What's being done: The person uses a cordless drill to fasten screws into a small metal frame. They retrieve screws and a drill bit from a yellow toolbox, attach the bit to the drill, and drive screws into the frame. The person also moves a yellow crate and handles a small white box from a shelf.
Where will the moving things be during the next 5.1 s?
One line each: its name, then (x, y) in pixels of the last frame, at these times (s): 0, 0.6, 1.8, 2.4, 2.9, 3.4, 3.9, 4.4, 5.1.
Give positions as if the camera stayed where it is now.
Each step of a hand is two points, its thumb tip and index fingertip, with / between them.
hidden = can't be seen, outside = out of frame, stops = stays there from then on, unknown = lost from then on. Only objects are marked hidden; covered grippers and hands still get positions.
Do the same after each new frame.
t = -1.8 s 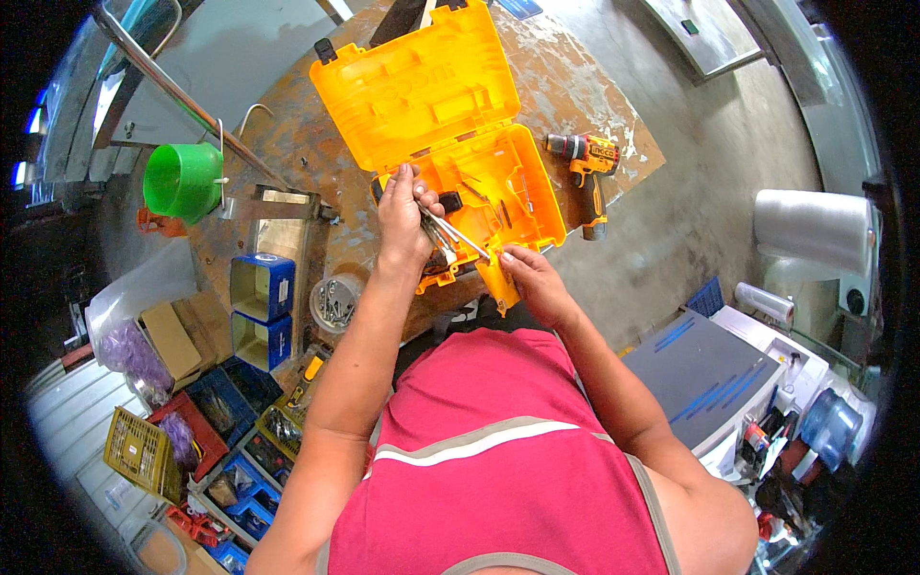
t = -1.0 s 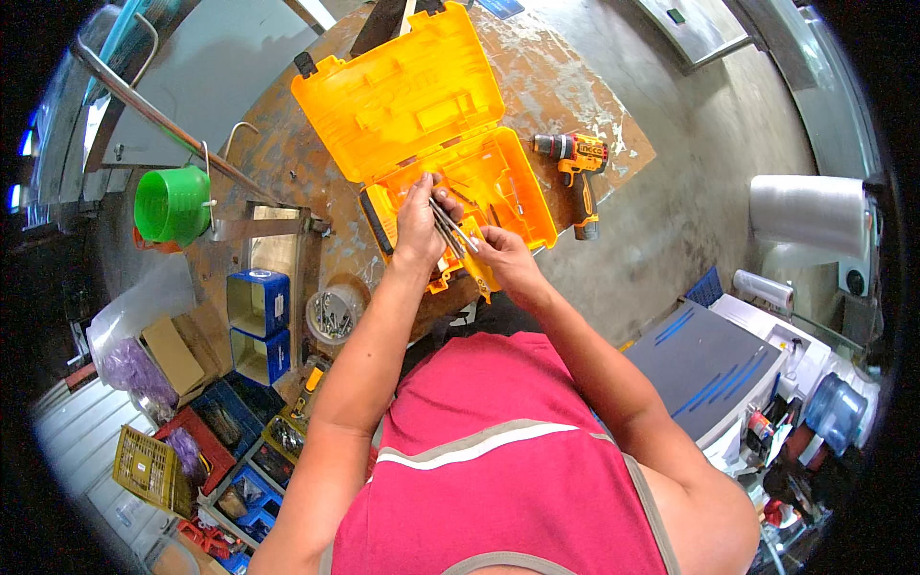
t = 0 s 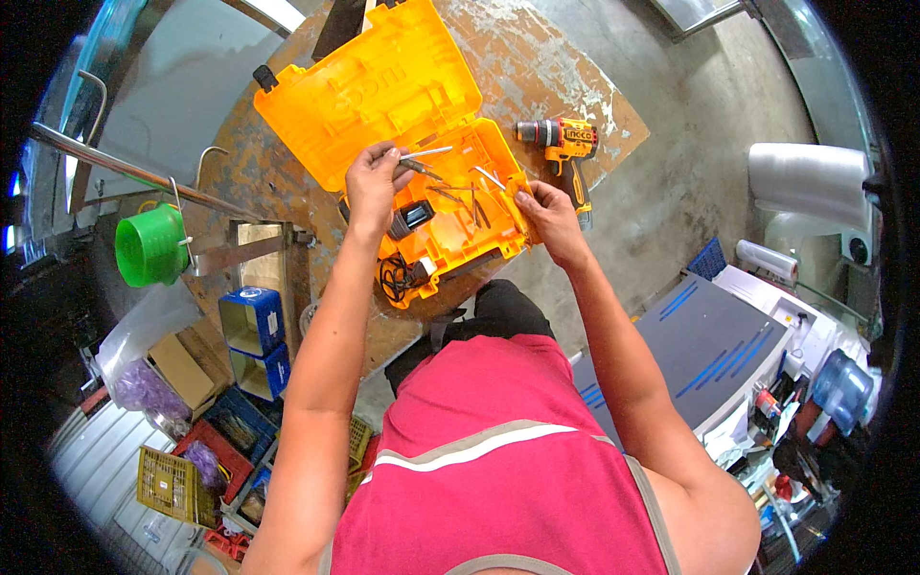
small yellow bit pouch: (520, 198) (488, 210) (457, 208) (452, 219) (448, 217) (441, 210) (433, 197) (430, 212) (433, 209)
bunch of metal drill bits: (420, 162) (399, 183) (391, 172) (374, 201) (368, 189) (378, 187) (388, 184) hidden hidden
silver hex key: (490, 177) (487, 159) (422, 179) (414, 186) (416, 178) (413, 170) (411, 161) hidden hidden
left hand: (394, 148)/(396, 144) (353, 170)/(359, 157) (345, 154)/(347, 144) (361, 169)/(356, 160) (368, 160)/(361, 161) (416, 163)/(394, 155) (375, 113)/(356, 114) (425, 131)/(391, 116) (427, 114)/(388, 91)
right hand: (515, 193)/(508, 193) (498, 176)/(473, 174) (439, 208)/(427, 187) (439, 201)/(422, 196) (447, 192)/(430, 200) (448, 172)/(427, 180) (433, 177)/(414, 179) (432, 180)/(419, 196) (438, 179)/(420, 190)

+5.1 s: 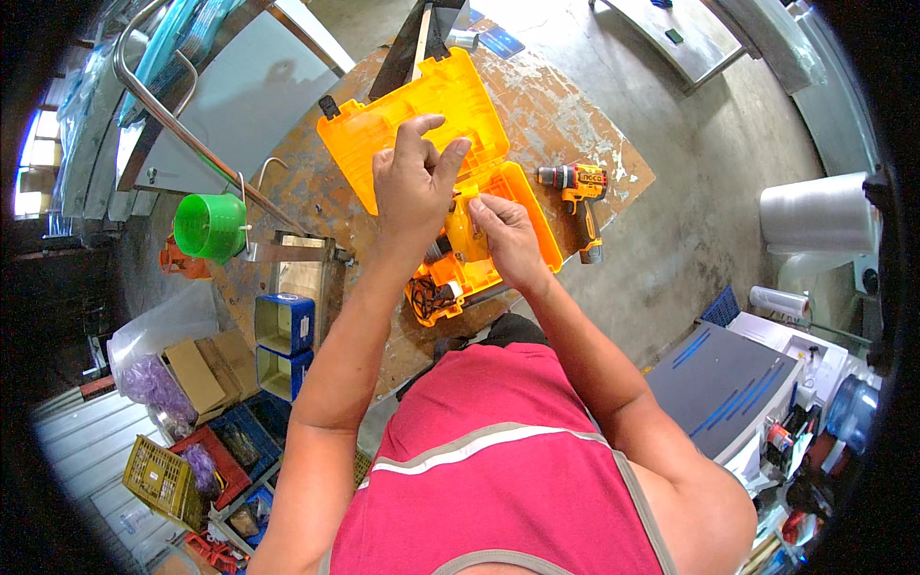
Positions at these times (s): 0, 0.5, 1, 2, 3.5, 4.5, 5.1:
small yellow bit pouch: (466, 227) (508, 215) (579, 232) (545, 239) (545, 239) (539, 246) (573, 244)
silver hex key: hidden (502, 181) (553, 209) (533, 214) (534, 217) (532, 221) (556, 222)
left hand: (467, 144)/(438, 126) (472, 160)/(469, 156) (471, 219)/(473, 215) (512, 216)/(516, 208) (499, 211)/(506, 201) (525, 228)/(520, 223) (500, 240)/(482, 237)
right hand: (471, 202)/(455, 211) (513, 198)/(497, 190) (596, 220)/(578, 210) (552, 221)/(534, 218) (553, 224)/(538, 223) (546, 229)/(532, 228) (585, 228)/(569, 223)

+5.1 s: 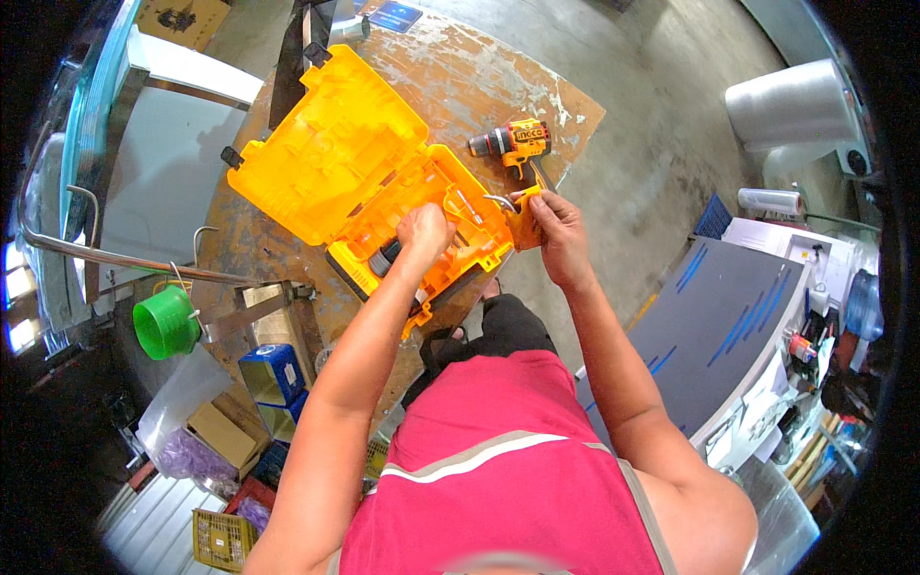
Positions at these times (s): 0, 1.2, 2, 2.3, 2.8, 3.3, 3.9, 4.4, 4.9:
small yellow bit pouch: (525, 218) (485, 219) (495, 217) (524, 213) (520, 225) (525, 229) (528, 230) (501, 233) (462, 245)
silver hex key: (499, 200) hidden hidden (493, 199) (491, 210) (494, 214) (499, 211) (474, 211) (444, 219)
thin dark drill bit: (471, 241) (471, 241) (471, 241) (471, 241) hidden hidden (455, 222) (433, 218) (424, 239)
left hand: (454, 225)/(434, 227) (458, 200)/(451, 195) (472, 206)/(468, 188) (449, 217)/(444, 212) (468, 242)/(465, 238) (473, 245)/(464, 244) (454, 242)/(448, 238) (412, 195)/(415, 197) (422, 211)/(420, 214)
right hand: (532, 197)/(514, 197) (486, 200)/(470, 203) (501, 203)/(482, 202) (532, 195)/(512, 191) (530, 205)/(509, 201) (533, 211)/(518, 210) (531, 211)/(513, 212) (510, 208)/(493, 209) (464, 220)/(447, 221)

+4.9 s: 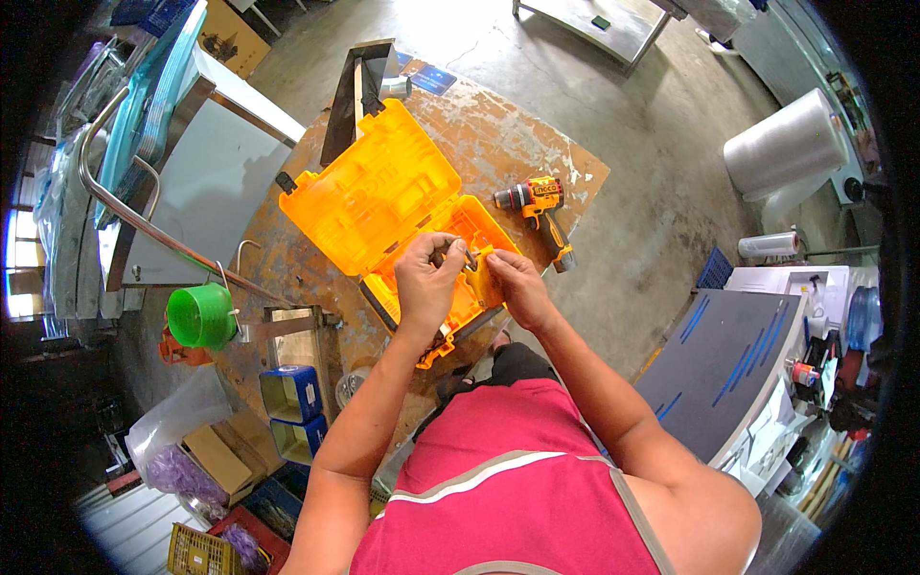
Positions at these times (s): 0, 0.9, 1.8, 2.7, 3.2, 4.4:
small yellow bit pouch: (487, 279) (491, 276) (536, 262) (506, 270) stops
silver hex key: (473, 256) hidden (526, 244) hidden hidden hidden
thin dark drill bit: hidden hidden (436, 241) (486, 255) (489, 261) hidden
left hand: (458, 243)/(456, 247) (469, 245)/(469, 233) (436, 247)/(434, 248) (483, 258)/(483, 251) (485, 261)/(484, 257) (487, 246)/(490, 240)
right hand: (491, 258)/(476, 258) (492, 257)/(480, 262) (553, 242)/(530, 242) (508, 250)/(496, 260) (507, 254)/(500, 269) (503, 260)/(497, 249)

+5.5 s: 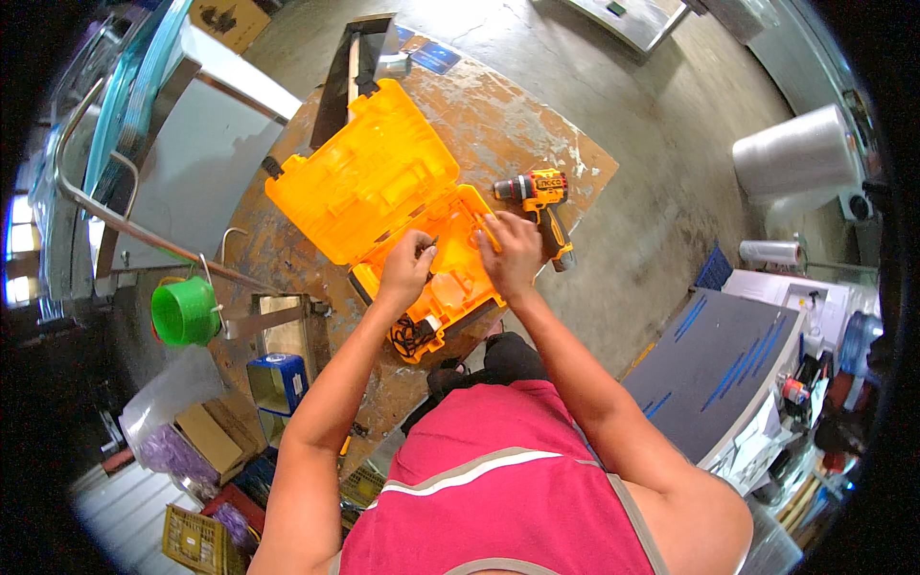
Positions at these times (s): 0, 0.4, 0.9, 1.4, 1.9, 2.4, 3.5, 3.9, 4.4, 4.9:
orange cordless drill: (542, 194) (548, 195) (592, 187) (396, 427) (290, 462) (310, 475) (306, 478) (307, 476) (315, 472) (315, 478)
metal screwdriver bit: (427, 244) (390, 297) (383, 389) (282, 429) (234, 492) hidden (233, 498) (240, 488) (215, 483) (222, 478)
left hand: (433, 251)/(429, 242) (390, 309)/(394, 289) (373, 393)/(372, 374) (281, 432)/(272, 417) (225, 484)/(208, 480) (288, 500)/(245, 483) (240, 501)/(216, 491) (244, 493)/(239, 484) (216, 487)/(219, 475) (220, 484)/(224, 467)
right hand: (491, 233)/(498, 218) (548, 235)/(567, 210) (566, 220)/(576, 212) (385, 444)/(381, 385) (314, 437)/(287, 444) (332, 417)/(304, 465) stops

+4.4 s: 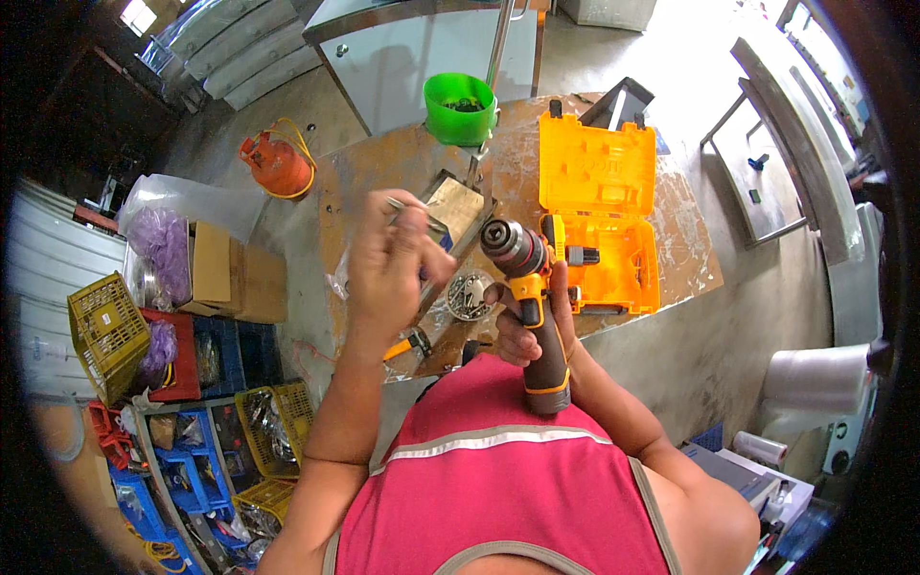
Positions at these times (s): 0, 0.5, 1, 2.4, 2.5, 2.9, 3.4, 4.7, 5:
orange cordless drill: (530, 292) (524, 297) (526, 292) (535, 298) (539, 301) (524, 301) (503, 315) (606, 255) (638, 270)
metal screwdriver bit: (414, 214) (429, 218) (462, 231) (522, 247) (523, 252) (498, 228) (445, 269) (506, 239) (555, 216)
left hand: (423, 214)/(427, 212) (431, 216)/(440, 213) (467, 235)/(470, 221) (475, 247)/(417, 188) (467, 242)/(406, 191) (519, 283)/(473, 217) (509, 264)/(496, 257) (460, 251)/(450, 238) (460, 301)/(458, 303)
right hand: (568, 261)/(487, 294) (562, 264)/(479, 300) (562, 261)/(478, 297) (566, 265)/(499, 312) (570, 267)/(501, 315) (554, 268)/(497, 312) (494, 368)/(482, 345) (583, 310)/(575, 274) (607, 310)/(606, 266)

